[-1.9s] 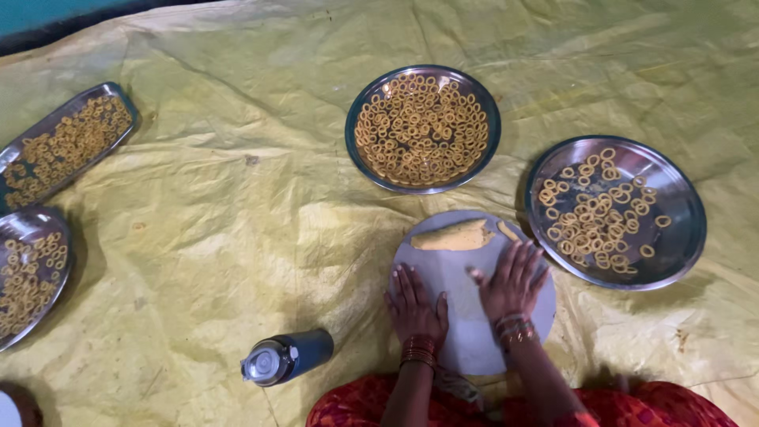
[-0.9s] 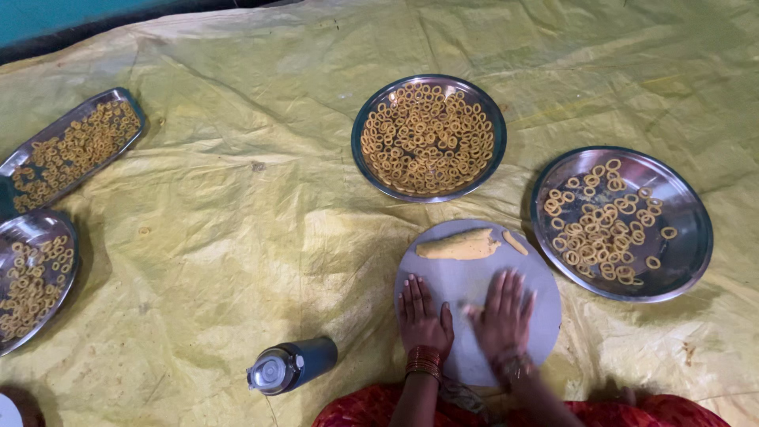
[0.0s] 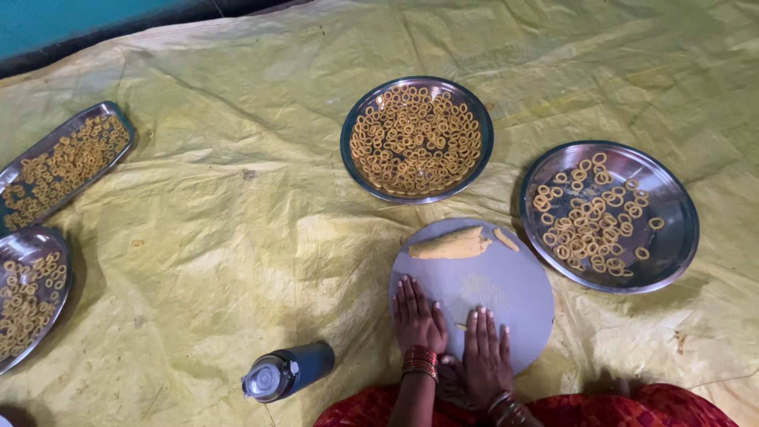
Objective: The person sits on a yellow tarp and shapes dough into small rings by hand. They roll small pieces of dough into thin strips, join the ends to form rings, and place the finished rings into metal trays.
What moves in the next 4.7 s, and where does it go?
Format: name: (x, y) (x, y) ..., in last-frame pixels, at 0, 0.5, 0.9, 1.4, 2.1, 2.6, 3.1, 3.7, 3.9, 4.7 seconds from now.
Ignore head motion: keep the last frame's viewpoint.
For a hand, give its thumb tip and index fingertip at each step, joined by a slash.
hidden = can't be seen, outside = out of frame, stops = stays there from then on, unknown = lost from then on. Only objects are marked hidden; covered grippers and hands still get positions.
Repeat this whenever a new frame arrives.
thin dough strip: (477, 329) (488, 307) (488, 304) (488, 300) (486, 310) (485, 317) (484, 324) (485, 316) (487, 303) (485, 322)
left hand: (435, 304)/(411, 279) (435, 304)/(412, 278) (435, 305)/(413, 280) (436, 303)/(415, 278) (436, 301)/(415, 277) (438, 300)/(415, 274) (424, 304)/(420, 269) (427, 294)/(421, 266) (427, 290)/(420, 266) (422, 285)/(418, 266)
right hand: (443, 349)/(477, 307) (463, 320)/(500, 283) (474, 280)/(509, 248) (471, 315)/(497, 272) (470, 279)/(507, 244) (446, 348)/(468, 306) (435, 350)/(456, 308) (436, 331)/(457, 290) (438, 306)/(466, 269) (443, 336)/(468, 293)

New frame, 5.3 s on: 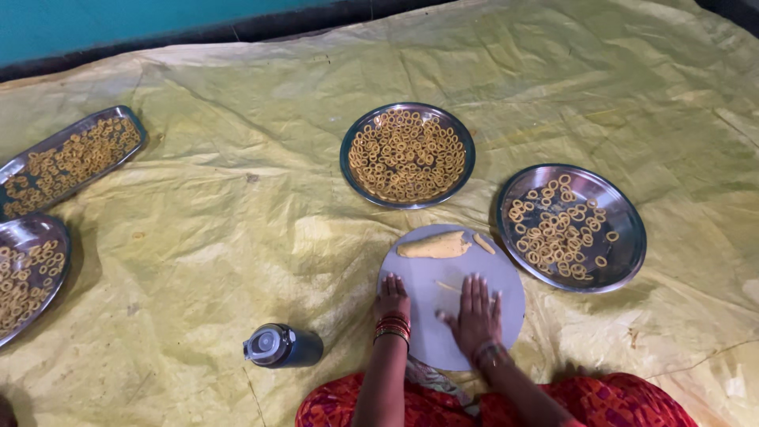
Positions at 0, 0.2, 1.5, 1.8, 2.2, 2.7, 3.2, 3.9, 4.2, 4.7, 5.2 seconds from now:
thin dough strip: (466, 292) (464, 307) (463, 312) (469, 289) (467, 295) (459, 309) (461, 298) (461, 305) (460, 298) (460, 309) (457, 314)
right hand: (440, 310)/(469, 275) (438, 342)/(465, 303) (451, 351)/(475, 310) (454, 298)/(485, 265) (454, 313)/(482, 279) (443, 349)/(466, 305) (423, 333)/(450, 295) (418, 336)/(437, 299) (415, 307)/(431, 274) (415, 331)/(428, 295) (411, 341)/(426, 301)

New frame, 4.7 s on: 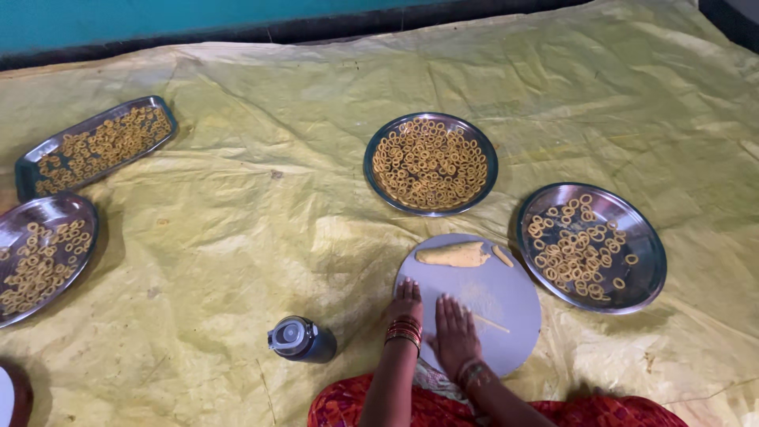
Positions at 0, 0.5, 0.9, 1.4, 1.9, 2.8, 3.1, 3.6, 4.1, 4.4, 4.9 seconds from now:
thin dough strip: (473, 316) (470, 320) (474, 311) (473, 303) (473, 311) (471, 319) (472, 315) (468, 326) (474, 316) (482, 290) (485, 297)
right hand: (427, 334)/(442, 299) (423, 344)/(439, 306) (427, 318)/(449, 285) (428, 311)/(452, 277) (436, 322)/(463, 288) (432, 347)/(457, 308) (445, 328)/(471, 294) (439, 357)/(462, 315) (456, 357)/(481, 319) (469, 299)/(499, 271) (474, 311)/(501, 281)

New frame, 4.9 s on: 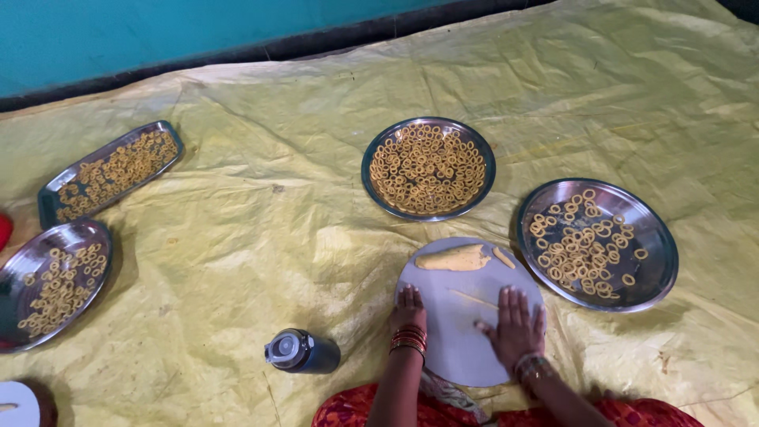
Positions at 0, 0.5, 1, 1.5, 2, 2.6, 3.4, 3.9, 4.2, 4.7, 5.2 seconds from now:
thin dough strip: (490, 305) (485, 325) (483, 325) (485, 327) (495, 326) (480, 318) (483, 332) (481, 330) (483, 317) (486, 319) (486, 326)
left hand: (418, 307)/(415, 287) (417, 309)/(413, 289) (417, 306)/(415, 287) (416, 313)/(417, 296) (468, 346)/(463, 324) (489, 362)/(473, 337) (424, 325)/(415, 307) (421, 321)/(415, 307) stops
right hand: (479, 320)/(506, 288) (477, 368)/(502, 328) (477, 371)/(502, 331) (485, 359)/(499, 322) (493, 358)/(505, 326) (471, 351)/(489, 309) (435, 345)/(444, 305) (432, 345)/(445, 307) (434, 314)/(457, 281) (449, 319)/(477, 286) (448, 334)/(472, 298)

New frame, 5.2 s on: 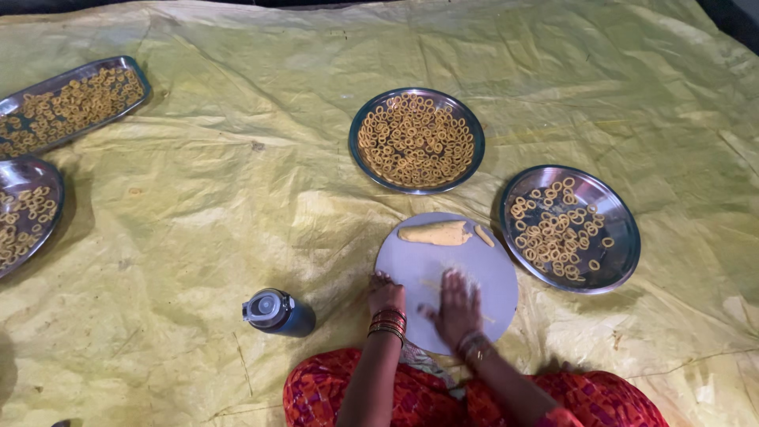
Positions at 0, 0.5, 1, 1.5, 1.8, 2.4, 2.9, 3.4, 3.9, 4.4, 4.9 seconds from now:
thin dough strip: (459, 300) (457, 301) (455, 301) (464, 287) (461, 292) (463, 295) (466, 306) (467, 300) (472, 284) stops
right hand: (422, 306)/(447, 273) (427, 329)/(453, 293) (425, 328)/(453, 293) (439, 300)/(470, 268) (441, 312)/(465, 278) (452, 317)/(478, 284) (461, 345)/(487, 309) (464, 333)/(494, 299) (469, 295)/(502, 268) (464, 297)/(495, 269) (448, 315)/(477, 284)

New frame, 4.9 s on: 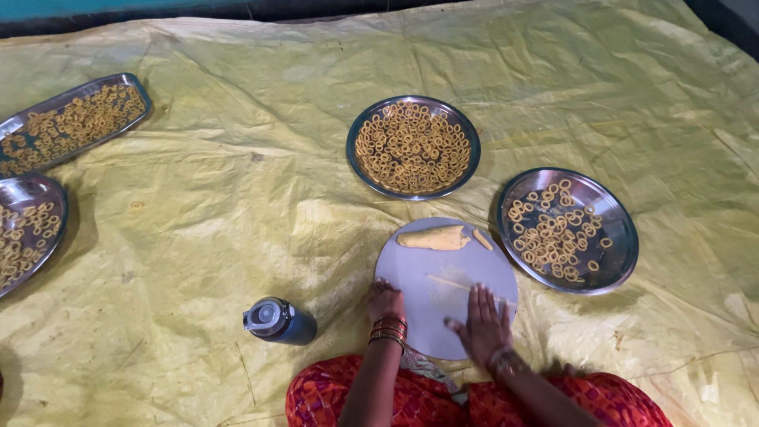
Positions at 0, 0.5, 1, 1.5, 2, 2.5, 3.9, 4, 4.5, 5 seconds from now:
thin dough strip: (470, 289) (466, 295) (468, 286) (467, 282) (464, 299) (457, 316) (459, 301) (460, 303) (457, 310) (453, 309)
left hand: (391, 296)/(386, 284) (394, 298)/(387, 283) (393, 296)/(385, 280) (391, 298)/(384, 281) (393, 298)/(385, 280) (392, 296)/(387, 282) (390, 309)/(386, 285) (395, 322)/(386, 290) (393, 321)/(384, 293) (388, 313)/(383, 299)
right hand: (450, 319)/(478, 287) (439, 335)/(469, 298) (431, 305)/(463, 272) (429, 283)/(460, 256) (413, 302)/(439, 269) (414, 336)/(420, 303) (431, 302)/(432, 282) (431, 306)/(430, 288) (474, 304)/(476, 290) (461, 307)/(460, 289)

